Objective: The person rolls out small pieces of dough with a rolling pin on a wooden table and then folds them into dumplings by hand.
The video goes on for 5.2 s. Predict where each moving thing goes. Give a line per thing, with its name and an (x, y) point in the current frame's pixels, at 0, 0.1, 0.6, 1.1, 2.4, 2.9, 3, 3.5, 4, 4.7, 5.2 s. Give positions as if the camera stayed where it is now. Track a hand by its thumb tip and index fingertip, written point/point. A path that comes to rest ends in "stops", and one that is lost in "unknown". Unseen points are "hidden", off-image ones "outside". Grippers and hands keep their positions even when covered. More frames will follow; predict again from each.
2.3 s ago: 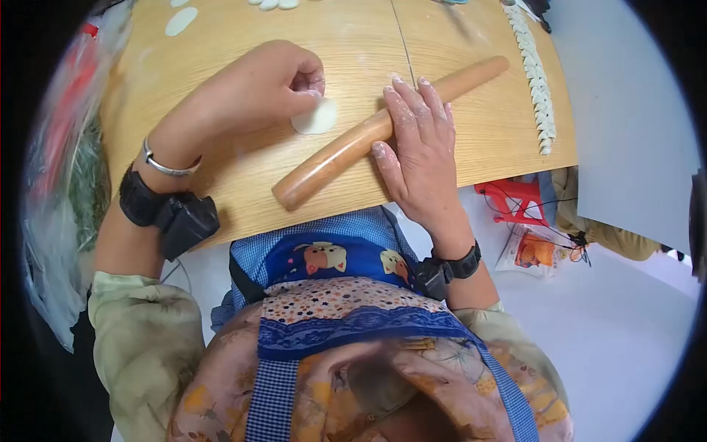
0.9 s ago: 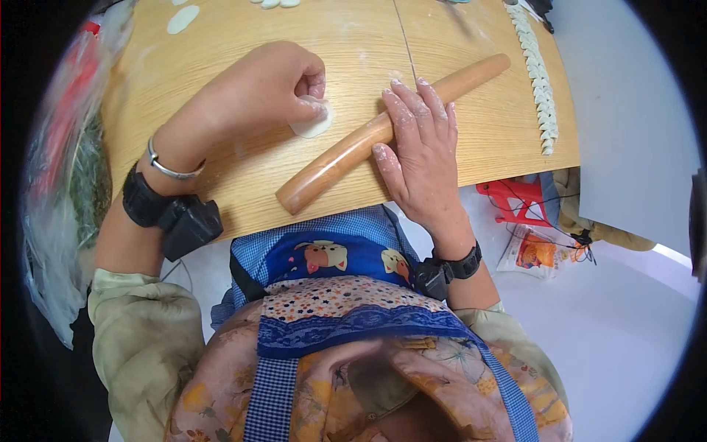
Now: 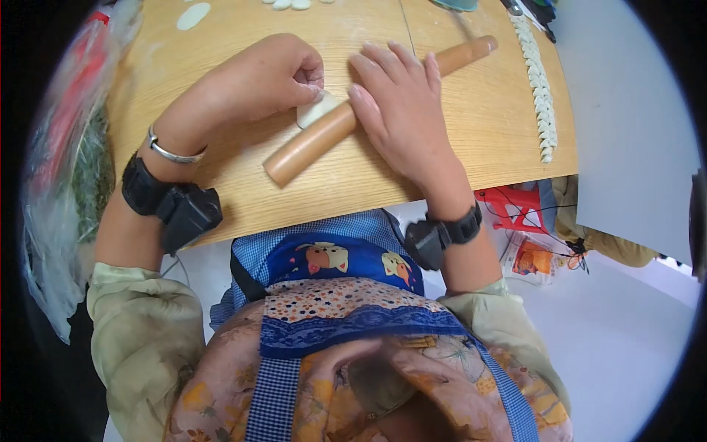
wooden rolling pin: (379, 99) (389, 113) (397, 122) (371, 89) (382, 102) (401, 120) (403, 122) (397, 115) (382, 95) (389, 107) (382, 96)
thin round dough wrapper: (317, 110) (318, 111) (331, 117) (327, 93) (319, 113) (326, 117) (327, 115) (326, 114) (320, 107) stops
left hand: (317, 91)/(305, 91) (316, 92)/(304, 92) (331, 104)/(318, 108) (322, 87)/(307, 93) (321, 99)/(308, 99) (320, 95)/(308, 93) (320, 98)/(311, 94) (325, 99)/(311, 103) (321, 90)/(308, 90) (319, 92)/(305, 93) (317, 86)/(306, 92)
right hand: (351, 93)/(357, 63) (370, 126)/(377, 87) (378, 140)/(390, 98) (333, 68)/(343, 41) (357, 90)/(369, 60) (387, 134)/(399, 94) (391, 138)/(404, 96) (379, 123)/(392, 85) (355, 83)/(364, 54) (372, 110)/(386, 73) (356, 93)/(369, 61)

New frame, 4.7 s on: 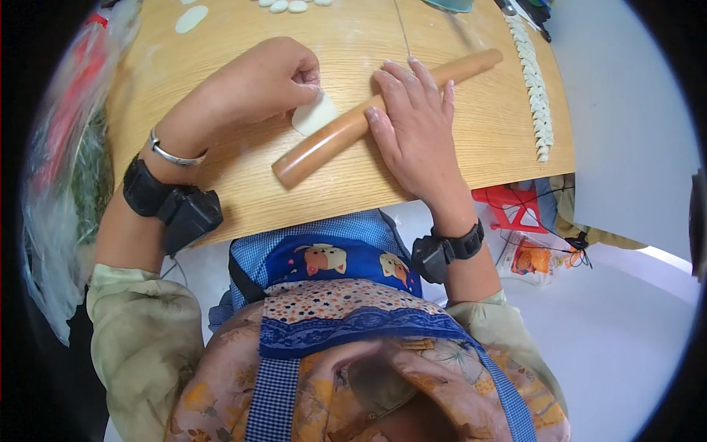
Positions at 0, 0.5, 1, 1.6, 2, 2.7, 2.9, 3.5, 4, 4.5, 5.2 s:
wooden rolling pin: (386, 108) (378, 97) (394, 122) (367, 82) (393, 118) (375, 91) (366, 79) (378, 96) (388, 111) (357, 71) (399, 119)
thin round dough wrapper: (315, 114) (313, 107) (318, 113) (321, 103) (319, 106) (319, 99) (320, 100) (320, 102) (314, 100) (308, 72) (324, 108)
left hand: (317, 94)/(303, 95) (315, 88)/(303, 93) (321, 94)/(306, 92) (312, 78)/(296, 81) (311, 88)/(300, 85) (313, 87)/(299, 89) (310, 79)/(299, 82) (319, 89)/(308, 81) (305, 92)/(290, 90) (306, 71)/(292, 69) (314, 90)/(306, 86)
right hand: (368, 111)/(382, 74) (353, 94)/(366, 63) (379, 141)/(392, 96) (328, 62)/(340, 36) (377, 137)/(391, 95) (343, 82)/(355, 53) (326, 58)/(340, 36) unknown

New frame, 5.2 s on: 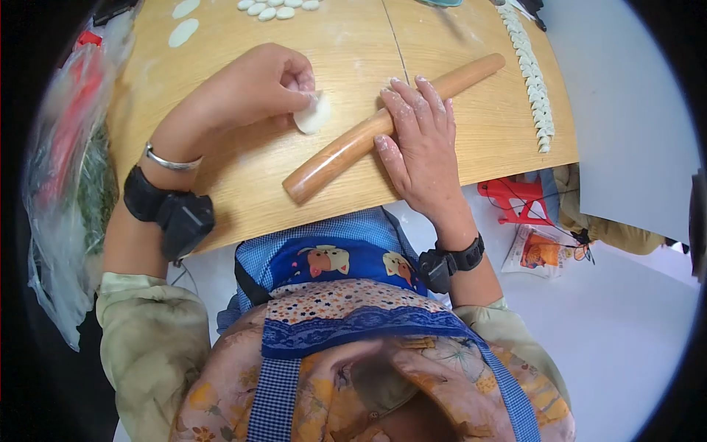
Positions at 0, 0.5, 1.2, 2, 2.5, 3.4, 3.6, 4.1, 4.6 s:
wooden rolling pin: (392, 117) (366, 92) (400, 109) (410, 109) (414, 108) (422, 107) (423, 107) (418, 107) (404, 111)
thin round dough wrapper: (312, 112) (305, 105) (313, 93) (196, 33) (172, 25) stops
small dough piece: hidden hidden hidden hidden hidden hidden outside (350, 46) (318, 101)
left hand: (306, 95)/(298, 91) (306, 100)/(293, 104) (309, 79)/(301, 82) (196, 27)/(202, 13) (177, 3)/outside outside outside (356, 34)/(353, 33) (323, 102)/(319, 95)
right hand: (374, 139)/(386, 97) (333, 85)/(342, 59) (377, 131)/(389, 89) (385, 134)/(392, 96) (385, 136)/(394, 97) (386, 138)/(397, 99) (386, 138)/(395, 100) (385, 139)/(394, 103) (381, 136)/(389, 97)

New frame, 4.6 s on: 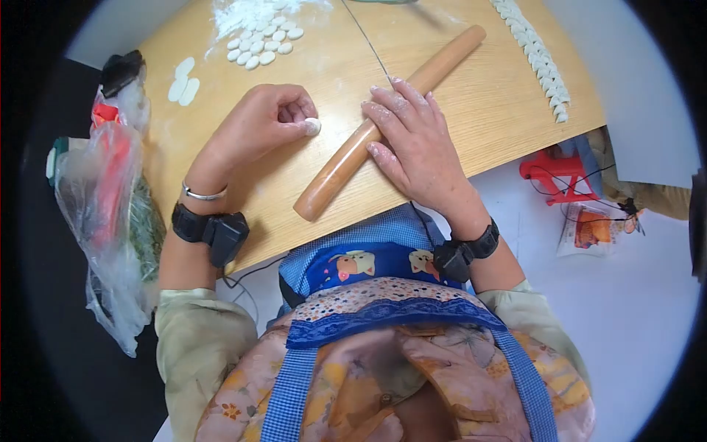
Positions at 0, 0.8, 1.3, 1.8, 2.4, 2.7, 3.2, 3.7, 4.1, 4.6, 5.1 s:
wooden rolling pin: (387, 117) (362, 123) (351, 111) (380, 134) (353, 114) (373, 131) (366, 125) (358, 117) (368, 126) (347, 112) (370, 128)
small dough piece: (312, 127) (321, 149) (321, 149) (322, 150) (319, 152) (317, 153) (319, 147) (315, 150) (319, 147) (317, 118) (322, 149)
left hand: (315, 128)/(311, 122) (317, 137)/(312, 141) (310, 133)/(313, 127) (319, 143)/(314, 135) (309, 121)/(301, 133) (310, 148)/(307, 138) (313, 122)/(306, 138) (315, 131)/(306, 136) (318, 125)/(309, 139) (312, 112)/(305, 136) (315, 140)/(309, 134)
right hand: (371, 146)/(370, 109) (342, 132)/(342, 98) (310, 92)/(311, 69) (373, 143)/(370, 110) (318, 98)/(323, 71) (363, 134)/(364, 96) (347, 122)/(351, 94) (339, 109)/(345, 83) (356, 131)/(361, 93) (316, 101)/(319, 79) (365, 136)/(361, 100)

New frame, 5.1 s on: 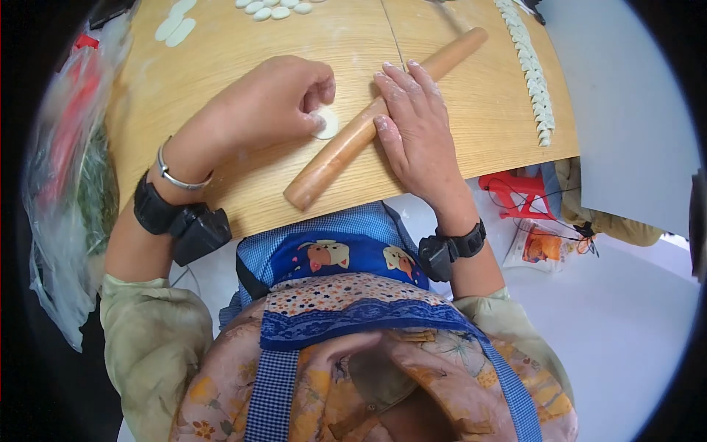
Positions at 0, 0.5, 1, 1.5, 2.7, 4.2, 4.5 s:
wooden rolling pin: (382, 112) (366, 102) (372, 105) (375, 109) (370, 105) (365, 105) (380, 123)
small dough piece: (325, 123) (319, 112) (322, 116) (322, 121) (315, 119) (309, 120) (312, 128)
left hand: (319, 110)/(314, 103) (317, 97)/(301, 107) (315, 102)/(301, 100) (314, 106)/(308, 103) (318, 93)/(308, 102) (307, 99)/(295, 99) (306, 107)/(296, 106)
right hand: (376, 119)/(379, 81) (348, 97)/(354, 70) (361, 107)/(368, 71) (365, 115)/(373, 77) (353, 106)/(366, 72) (346, 115)/(352, 82) (367, 141)/(373, 101)

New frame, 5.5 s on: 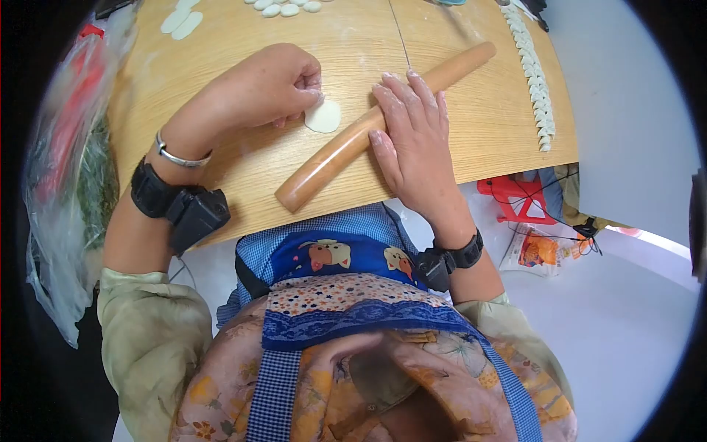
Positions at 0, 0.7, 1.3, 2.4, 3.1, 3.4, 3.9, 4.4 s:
wooden rolling pin: (382, 118) (381, 114) (369, 100) (367, 96) (388, 118) (382, 110) (378, 106) (390, 122)
small dough piece: (323, 115) (327, 118) (320, 109) (321, 97) (326, 117) (319, 119) (318, 117) (317, 123)
left hand: (317, 97)/(302, 103) (316, 105)/(312, 103) (319, 93)/(304, 92) (316, 93)/(306, 95) (326, 101)/(324, 96) (321, 102)/(312, 101) (319, 96)/(310, 96) (322, 107)/(314, 100)
right hand: (370, 133)/(378, 93) (363, 126)/(374, 87) (345, 97)/(357, 62) (340, 86)/(354, 59) (372, 139)/(386, 94) (363, 122)/(376, 84) (360, 119)/(372, 82) (372, 142)/(386, 100)

